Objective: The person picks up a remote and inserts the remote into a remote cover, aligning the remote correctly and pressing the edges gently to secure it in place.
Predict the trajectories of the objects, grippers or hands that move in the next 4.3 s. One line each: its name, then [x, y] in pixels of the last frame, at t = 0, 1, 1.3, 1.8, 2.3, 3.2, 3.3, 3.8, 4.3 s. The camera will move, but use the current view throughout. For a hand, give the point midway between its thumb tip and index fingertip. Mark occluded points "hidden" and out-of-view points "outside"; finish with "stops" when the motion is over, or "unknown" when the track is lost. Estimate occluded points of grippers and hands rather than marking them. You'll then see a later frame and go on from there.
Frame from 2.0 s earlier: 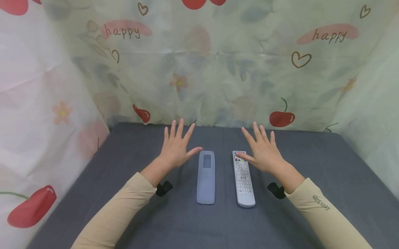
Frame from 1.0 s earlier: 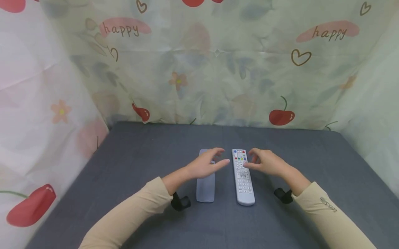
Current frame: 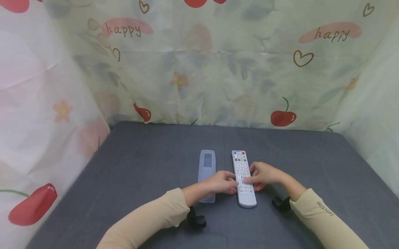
white remote control: [244, 178] [227, 163] [222, 159] [219, 157] [220, 158] [219, 150] [222, 155] stops
left hand: [235, 178] [221, 158] [216, 154] [214, 151] [214, 152] [216, 145] stops
right hand: [243, 175] [229, 164] [224, 160] [222, 156] [222, 157] [226, 151] [226, 152] [228, 146] [224, 150]

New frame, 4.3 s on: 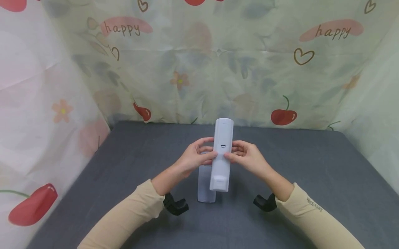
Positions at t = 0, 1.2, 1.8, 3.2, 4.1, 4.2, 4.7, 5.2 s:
white remote control: [222, 155] [226, 154] [227, 148] [224, 143] [220, 143] [219, 143] [218, 144] [215, 144]
left hand: [215, 145] [202, 157] [202, 166] [202, 166] [200, 165] [200, 165] [200, 162] [200, 160]
right hand: [225, 149] [228, 149] [230, 144] [227, 142] [221, 139] [220, 139] [219, 139] [216, 139]

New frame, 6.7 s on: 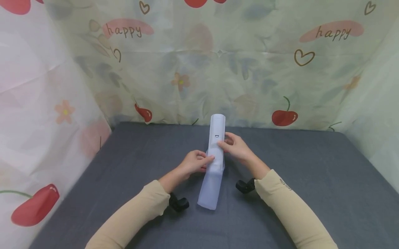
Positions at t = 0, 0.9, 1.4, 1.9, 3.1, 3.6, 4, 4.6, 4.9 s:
white remote control: [216, 143] [215, 132] [218, 133] [220, 133] [226, 138] [224, 139] [217, 138] stops
translucent silicone remote cover: [212, 181] [217, 173] [222, 174] [221, 173] [218, 174] stops
left hand: [210, 156] [214, 146] stops
right hand: [219, 137] [225, 152] [227, 148] [228, 139] [227, 141] [226, 144] [227, 142] [226, 153] [228, 155]

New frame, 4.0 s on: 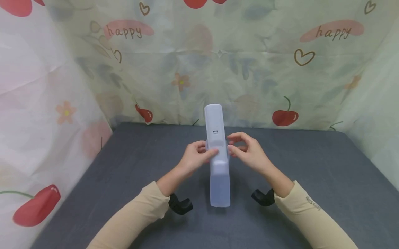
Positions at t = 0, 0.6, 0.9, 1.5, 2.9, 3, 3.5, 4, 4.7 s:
white remote control: [217, 138] [216, 138] [218, 139] [218, 137] [228, 141] [228, 141] [223, 144] [220, 145] [215, 144]
right hand: [227, 142] [226, 153] [228, 155] [229, 147] [229, 135] [229, 134] [224, 137] [221, 137] [225, 153]

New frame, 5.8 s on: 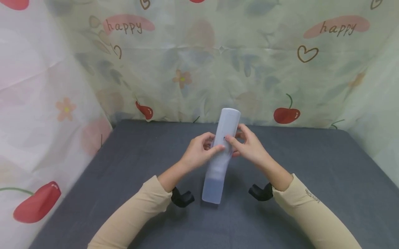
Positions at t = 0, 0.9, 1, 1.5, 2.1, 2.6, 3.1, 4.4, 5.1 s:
right hand: [227, 131] [228, 129] [228, 129] [228, 132] [226, 140] [228, 146] [229, 143] [232, 131] [230, 134]

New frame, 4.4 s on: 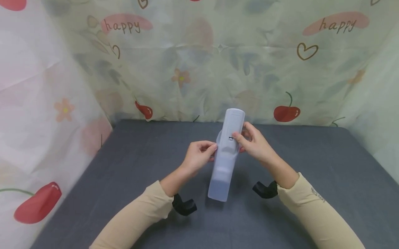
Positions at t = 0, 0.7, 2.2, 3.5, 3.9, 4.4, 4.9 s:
white remote control: [229, 144] [227, 147] [220, 147] [223, 148] [226, 146] [227, 146] [226, 149]
right hand: [232, 129] [229, 133] [230, 144] [230, 135] stops

